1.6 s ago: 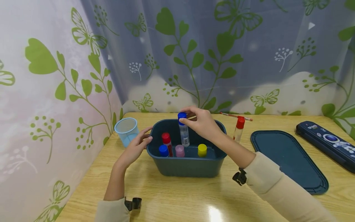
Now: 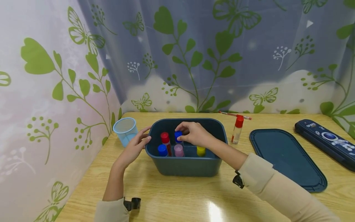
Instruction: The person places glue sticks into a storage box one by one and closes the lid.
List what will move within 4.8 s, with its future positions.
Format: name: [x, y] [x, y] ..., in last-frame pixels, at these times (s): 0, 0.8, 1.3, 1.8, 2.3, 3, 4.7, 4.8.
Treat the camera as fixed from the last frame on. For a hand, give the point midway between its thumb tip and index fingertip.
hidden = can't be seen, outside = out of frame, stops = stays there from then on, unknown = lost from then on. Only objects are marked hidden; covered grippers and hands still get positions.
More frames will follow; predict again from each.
clear glue stick with red cap: [237, 129] [237, 129] [237, 129] [237, 129] [238, 129] [237, 130] [219, 110] [215, 112]
right hand: [176, 134] [177, 134] [182, 128] [220, 111] [236, 117] [235, 119] [218, 95] [213, 97]

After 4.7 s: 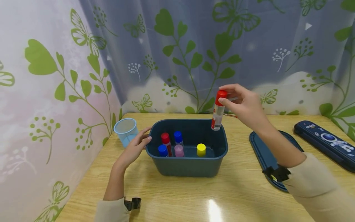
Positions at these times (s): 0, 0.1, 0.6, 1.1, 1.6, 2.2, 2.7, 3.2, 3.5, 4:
clear glue stick with red cap: [219, 110] [215, 112] [201, 124] [198, 133] [198, 138] [198, 141] stops
right hand: [218, 96] [213, 98] [198, 110] [196, 122] [195, 128] [195, 133] [196, 134] [196, 134] [195, 129] [240, 127]

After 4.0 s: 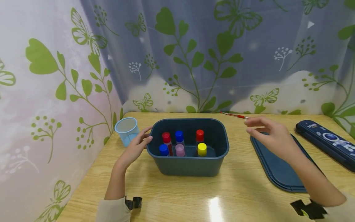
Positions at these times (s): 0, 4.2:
dark teal box lid: [285, 162] [293, 149]
right hand: [242, 126] [319, 152]

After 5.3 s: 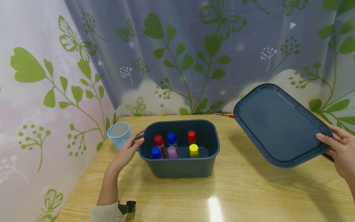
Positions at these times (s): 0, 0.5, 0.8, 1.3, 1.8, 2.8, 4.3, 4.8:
dark teal box lid: [281, 125] [271, 112] [258, 104] [235, 99] [212, 113] [201, 120] [180, 135] [180, 136]
left hand: [146, 133] [146, 119] [155, 108] [162, 103] [160, 105] [160, 117] [142, 135] [146, 135]
right hand: [313, 130] [301, 111] [289, 102] [262, 102] [238, 122] [224, 132] [213, 129] [211, 130]

